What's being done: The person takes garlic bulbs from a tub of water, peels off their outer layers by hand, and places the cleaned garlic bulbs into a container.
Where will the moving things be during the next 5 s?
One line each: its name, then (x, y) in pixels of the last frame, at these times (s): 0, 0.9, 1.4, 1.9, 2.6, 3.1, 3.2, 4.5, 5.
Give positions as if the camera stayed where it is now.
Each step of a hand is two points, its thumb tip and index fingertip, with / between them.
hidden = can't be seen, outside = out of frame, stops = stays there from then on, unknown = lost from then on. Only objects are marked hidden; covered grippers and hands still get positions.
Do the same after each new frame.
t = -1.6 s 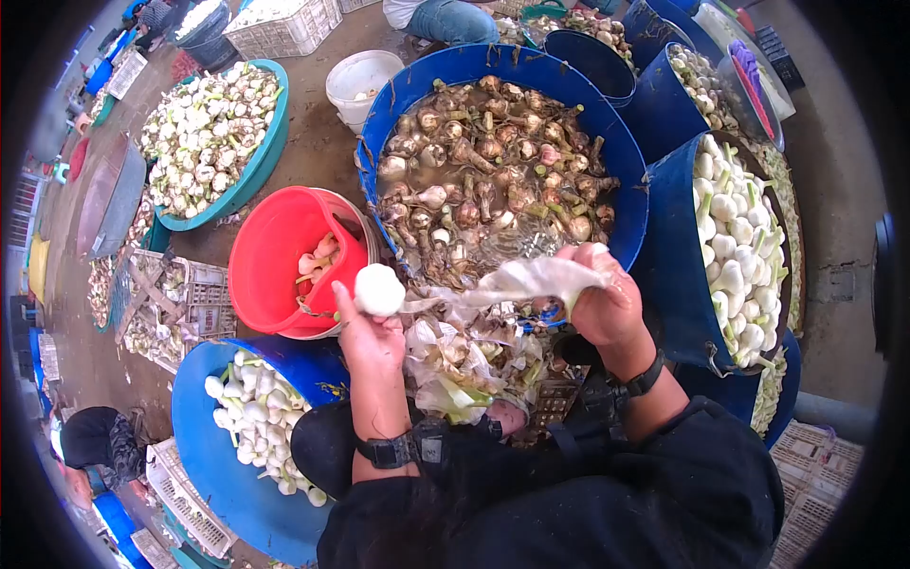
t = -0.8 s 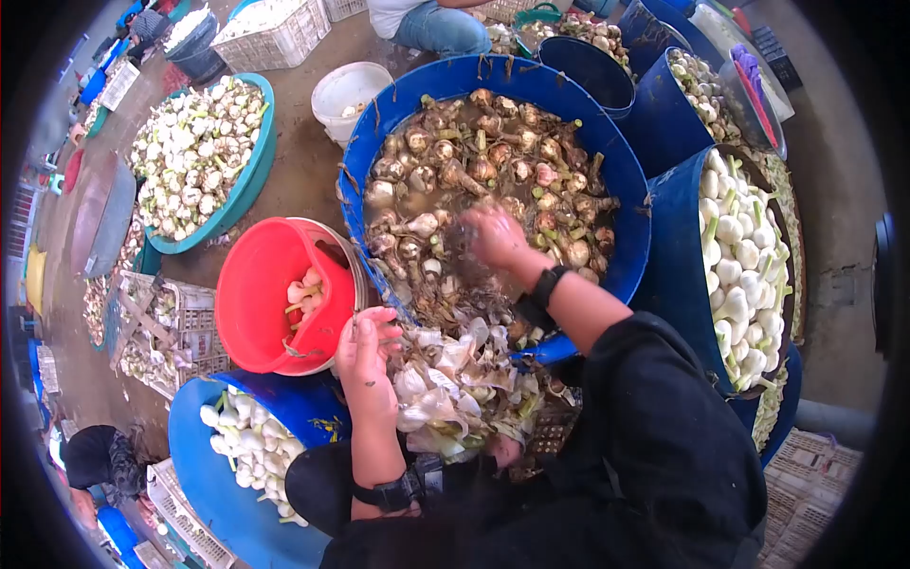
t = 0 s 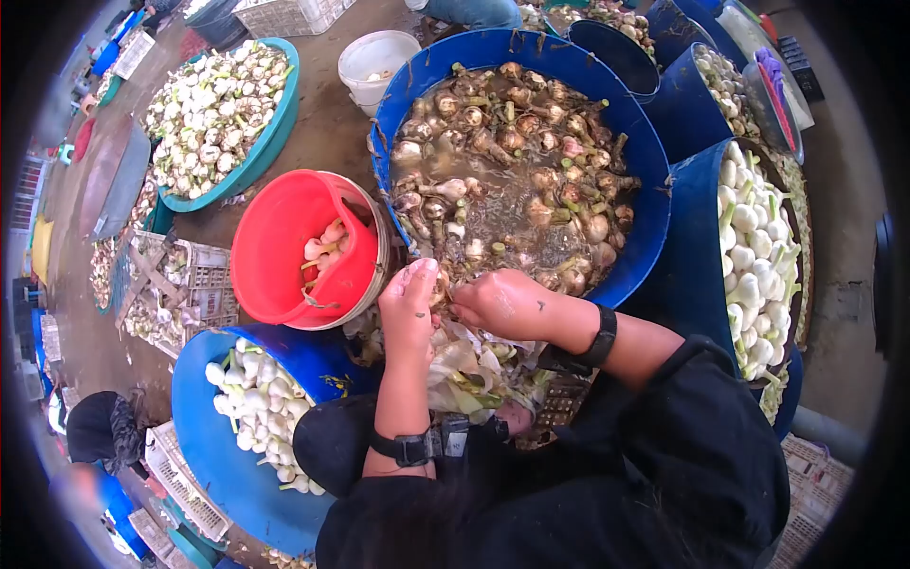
garlic bulb: (439, 293) (468, 308) (483, 305) (572, 213) (454, 302) (432, 289) (443, 289) hidden hidden
left hand: (429, 260)/(432, 261) (473, 312)/(464, 250) (485, 321)/(480, 256) (493, 313)/(461, 264) (406, 297)/(421, 280) (437, 304)/(423, 296) (449, 311)/(438, 304) (394, 254)/(392, 246) (431, 261)/(440, 258)
right hand: (465, 307)/(474, 305) (498, 245)/(497, 261) (488, 270)/(489, 281) (575, 237)/(564, 230) (576, 248)/(552, 230) (480, 310)/(489, 300) (480, 298)/(491, 298) (531, 225)/(533, 224) (459, 289)/(471, 274)

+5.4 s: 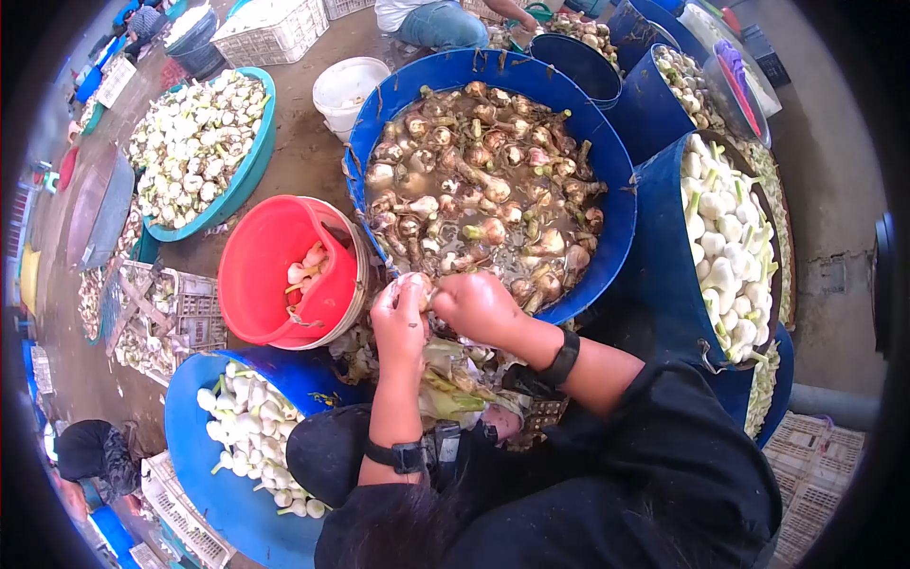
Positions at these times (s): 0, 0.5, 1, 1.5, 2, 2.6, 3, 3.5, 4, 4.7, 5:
garlic bulb: (417, 292) (425, 310) (458, 276) (371, 295) (377, 309) (274, 285) hidden hidden hidden hidden hidden
garlic bulb: hidden hidden hidden hidden hidden hidden (471, 239) (393, 284) (411, 288) (436, 300) (452, 277)
left hand: (412, 278)/(419, 274) (419, 278)/(433, 299) (446, 293)/(445, 272) (346, 289)/(364, 286) (352, 292)/(367, 292) (262, 311)/(293, 277) (348, 261)/(358, 256) (405, 279)/(394, 258) (419, 284)/(412, 256) (460, 325)/(424, 254) (439, 309)/(441, 285)
right hand: (439, 292)/(449, 296) (437, 307)/(442, 305) (466, 267)/(454, 273) (619, 284)/(584, 278) (467, 329)/(467, 323) (441, 219)/(446, 234) (462, 200)/(471, 202) (433, 301)/(443, 294) (441, 307)/(460, 304) (453, 276)/(455, 288) (468, 263)/(450, 268)

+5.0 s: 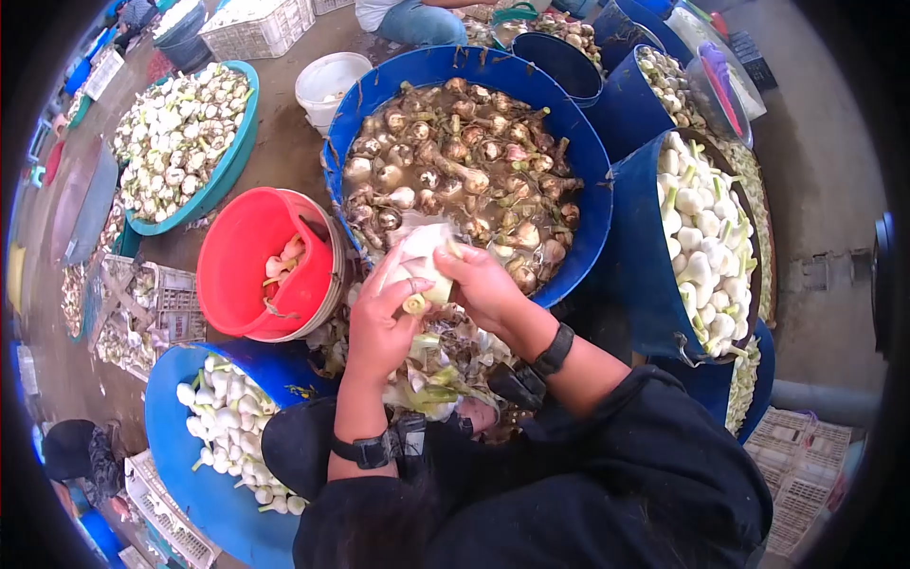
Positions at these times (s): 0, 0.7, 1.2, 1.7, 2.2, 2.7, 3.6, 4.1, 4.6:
garlic bulb: (424, 265) (392, 321) (370, 328) hidden hidden hidden hidden hidden hidden
garlic bulb: hidden hidden hidden hidden (385, 291) (399, 295) (320, 294) hidden hidden
left hand: (411, 296)/(412, 272) (332, 274)/(361, 293) (297, 287)/(333, 313) (251, 313)/(227, 310) (381, 260)/(386, 265) (382, 269)/(392, 258) (293, 282)/(314, 274) (344, 251)/(352, 256) (382, 254)/(385, 262)
right hand: (439, 251)/(422, 257) (655, 226)/(640, 210) (407, 341)/(407, 323) (473, 210)/(461, 199) (403, 301)/(411, 299) (411, 286)/(400, 301) (576, 239)/(520, 227) (472, 217)/(467, 208) (406, 305)/(417, 297)

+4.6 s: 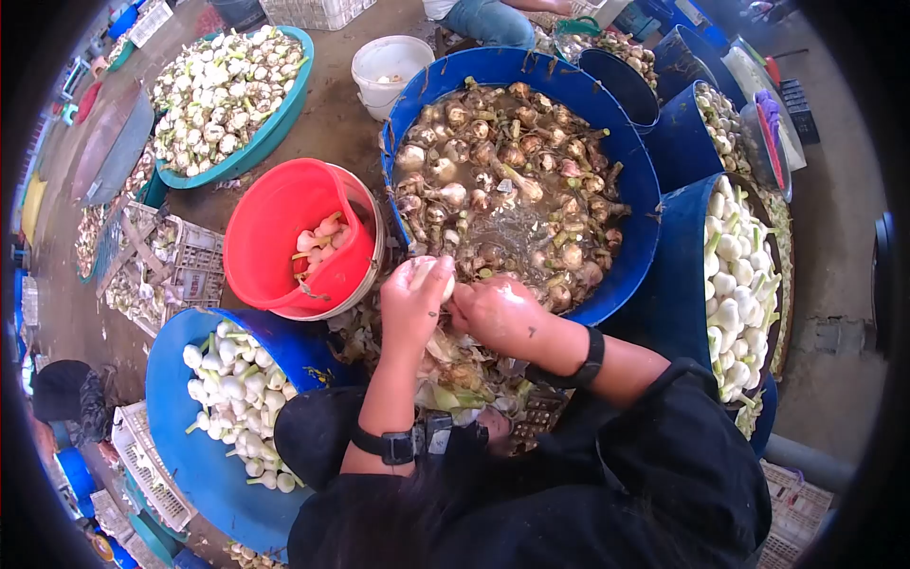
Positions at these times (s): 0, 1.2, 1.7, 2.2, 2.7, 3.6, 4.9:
garlic bulb: (434, 279) (379, 290) hidden hidden hidden hidden hidden
garlic bulb: hidden hidden hidden (453, 261) (436, 277) (404, 256) hidden
left hand: (442, 254)/(441, 262) (331, 267)/(371, 264) (286, 268)/(349, 230) (448, 251)/(448, 252) (415, 257)/(432, 258) (380, 255)/(388, 243) (453, 261)/(452, 263)
right hand: (457, 310)/(469, 303) (632, 291)/(602, 278) (549, 250)/(544, 243) (477, 277)/(474, 275) (460, 274)/(450, 296) (504, 309)/(484, 296) (474, 292)/(484, 289)

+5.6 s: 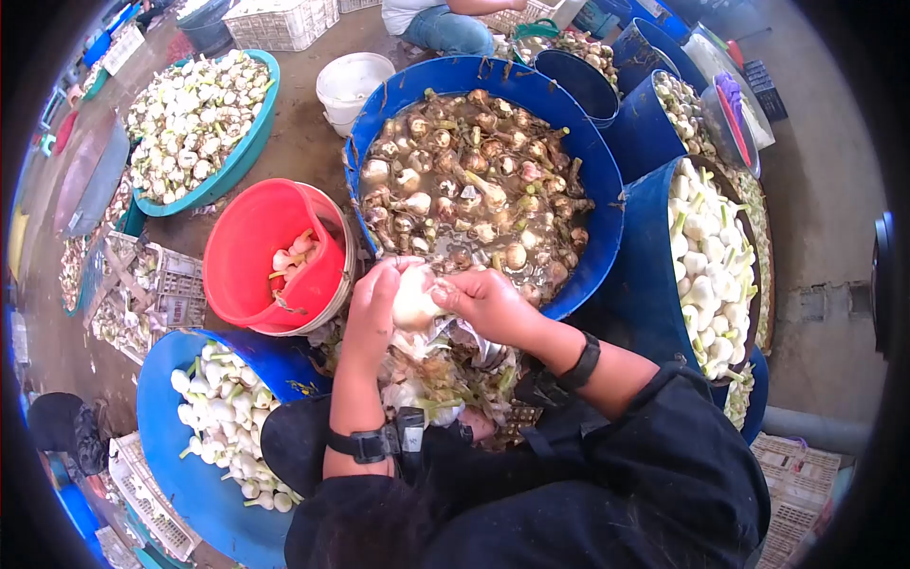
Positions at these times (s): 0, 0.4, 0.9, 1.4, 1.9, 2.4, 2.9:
garlic bulb: (414, 299) (432, 301) (450, 312) (411, 281) (191, 370) hidden hidden
garlic bulb: hidden hidden hidden hidden hidden (491, 249) (395, 293)
left hand: (418, 273)/(419, 261) (467, 319)/(411, 246) (468, 324)/(437, 250) (377, 270)/(389, 258) (191, 379)/(201, 331) (407, 253)/(391, 237) (409, 280)/(399, 271)
right hand: (435, 289)/(434, 299) (453, 280)/(446, 276) (460, 276)/(458, 287) (508, 330)/(480, 309) (516, 335)/(501, 317) (478, 236)/(479, 217) (434, 303)/(442, 297)

